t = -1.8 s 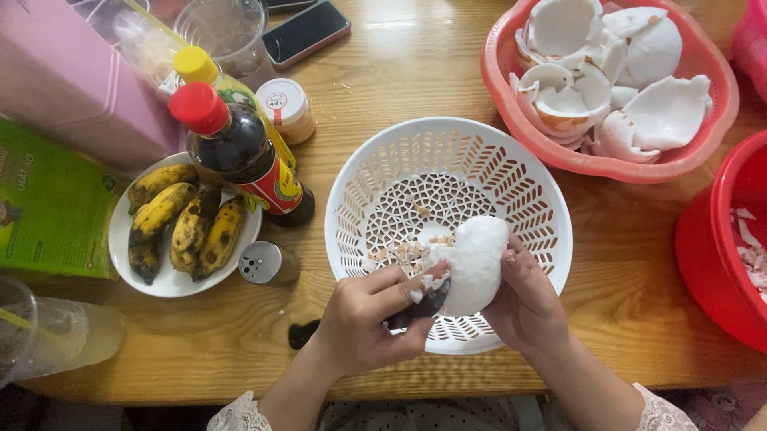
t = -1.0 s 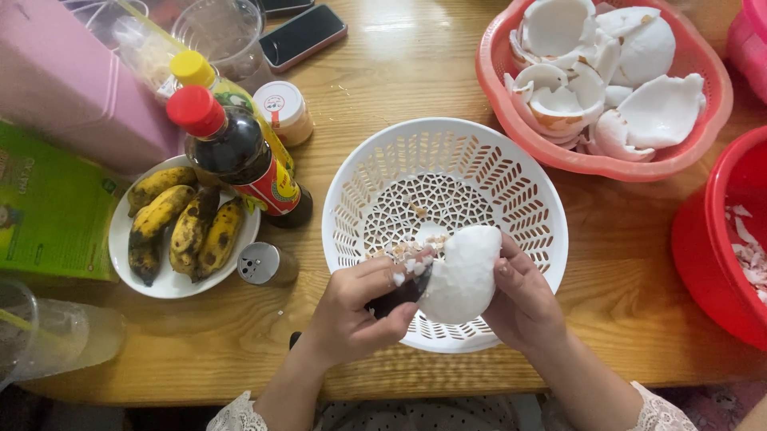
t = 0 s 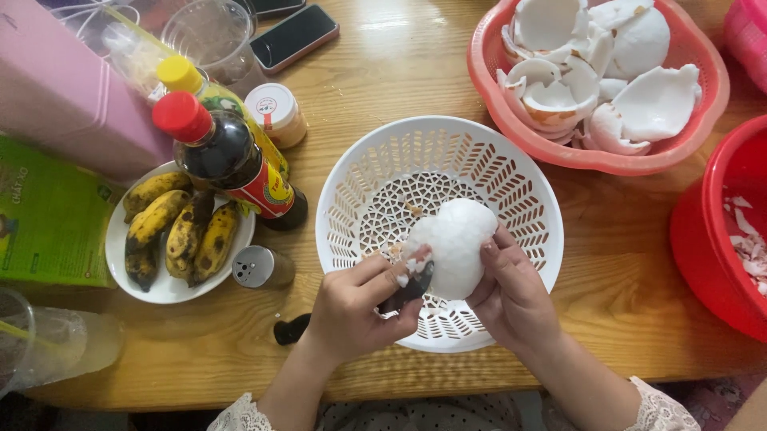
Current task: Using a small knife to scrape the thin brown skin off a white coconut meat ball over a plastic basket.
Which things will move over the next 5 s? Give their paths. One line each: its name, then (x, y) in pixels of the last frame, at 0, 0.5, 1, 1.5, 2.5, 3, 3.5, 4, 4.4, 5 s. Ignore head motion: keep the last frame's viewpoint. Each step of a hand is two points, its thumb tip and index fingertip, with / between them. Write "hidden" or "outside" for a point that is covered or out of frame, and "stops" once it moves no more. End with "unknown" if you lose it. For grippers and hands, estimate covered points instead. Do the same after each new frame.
white coconut meat piece: (455, 248) (457, 239) (453, 242) (448, 244) (448, 248) (438, 252) (432, 254) (419, 262) (424, 266) (428, 296)
small black-handled knife: (372, 306) (374, 308) (371, 307) (369, 306) (364, 307) (368, 312) (368, 314) (358, 314) (352, 304) (351, 312)
left hand: (414, 295)/(426, 256) (432, 300)/(442, 258) (418, 299)/(418, 248) (413, 292)/(424, 258) (409, 293)/(416, 254) (422, 307)/(423, 256) (415, 313)/(423, 262) (416, 294)/(426, 264) (380, 310)/(387, 253) (363, 328)/(382, 275)
right hand: (485, 246)/(467, 211) (485, 242)/(474, 209) (475, 253)/(467, 210) (469, 258)/(464, 213) (466, 270)/(463, 230) (449, 291)/(451, 264) (446, 293)/(441, 265) (438, 293)/(423, 265) (447, 304)/(436, 286) (436, 337)/(420, 325)

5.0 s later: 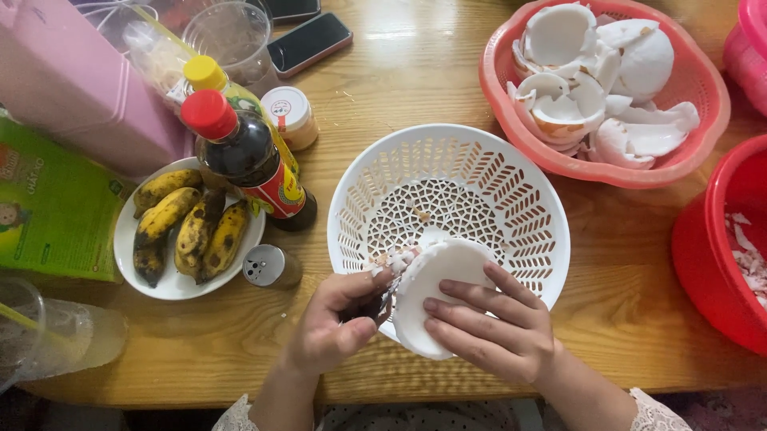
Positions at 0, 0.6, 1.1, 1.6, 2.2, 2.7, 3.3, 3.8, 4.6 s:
white coconut meat piece: (440, 295) (473, 266) (464, 269) (468, 277) (465, 276) (459, 276) (457, 273) (454, 278) (460, 246)
small black-handled knife: (360, 310) (366, 313) (367, 327) (375, 324) (377, 316) (384, 325) (376, 323) (367, 314) (363, 316)
left hand: (372, 326)/(390, 276) (381, 329)/(412, 304) (377, 350)/(410, 297) (423, 339)/(420, 276) (419, 312)/(428, 268) (433, 331)/(422, 262) (410, 325)/(419, 271) (405, 304)/(407, 256) (429, 304)/(420, 245)
right hand: (447, 335)/(431, 323) (509, 276)/(497, 238) (497, 268)/(478, 229) (469, 310)/(486, 265) (472, 316)/(488, 272) (467, 315)/(486, 273) (470, 310)/(487, 272) (461, 310)/(471, 275) (479, 268)/(468, 241)

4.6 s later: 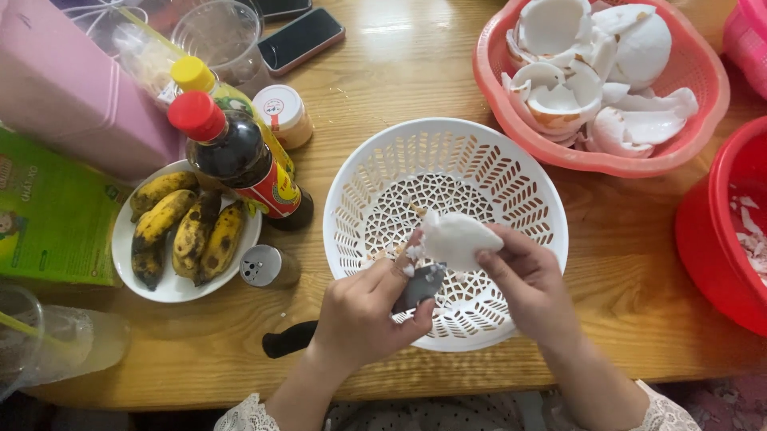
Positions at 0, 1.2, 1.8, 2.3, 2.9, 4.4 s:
small black-handled knife: (363, 312) (330, 313) (327, 316) (331, 310) (357, 299) (341, 329)
left hand: (430, 298)/(419, 239) (407, 283)/(388, 273) (408, 282)/(394, 224) (394, 277)/(366, 203) (406, 301)/(377, 212) (327, 223)/(372, 268)
right hand: (479, 261)/(468, 234) (395, 349)/(377, 255) (402, 324)/(394, 245) (391, 345)/(376, 264) (419, 299)/(426, 219) (440, 240)/(437, 235)

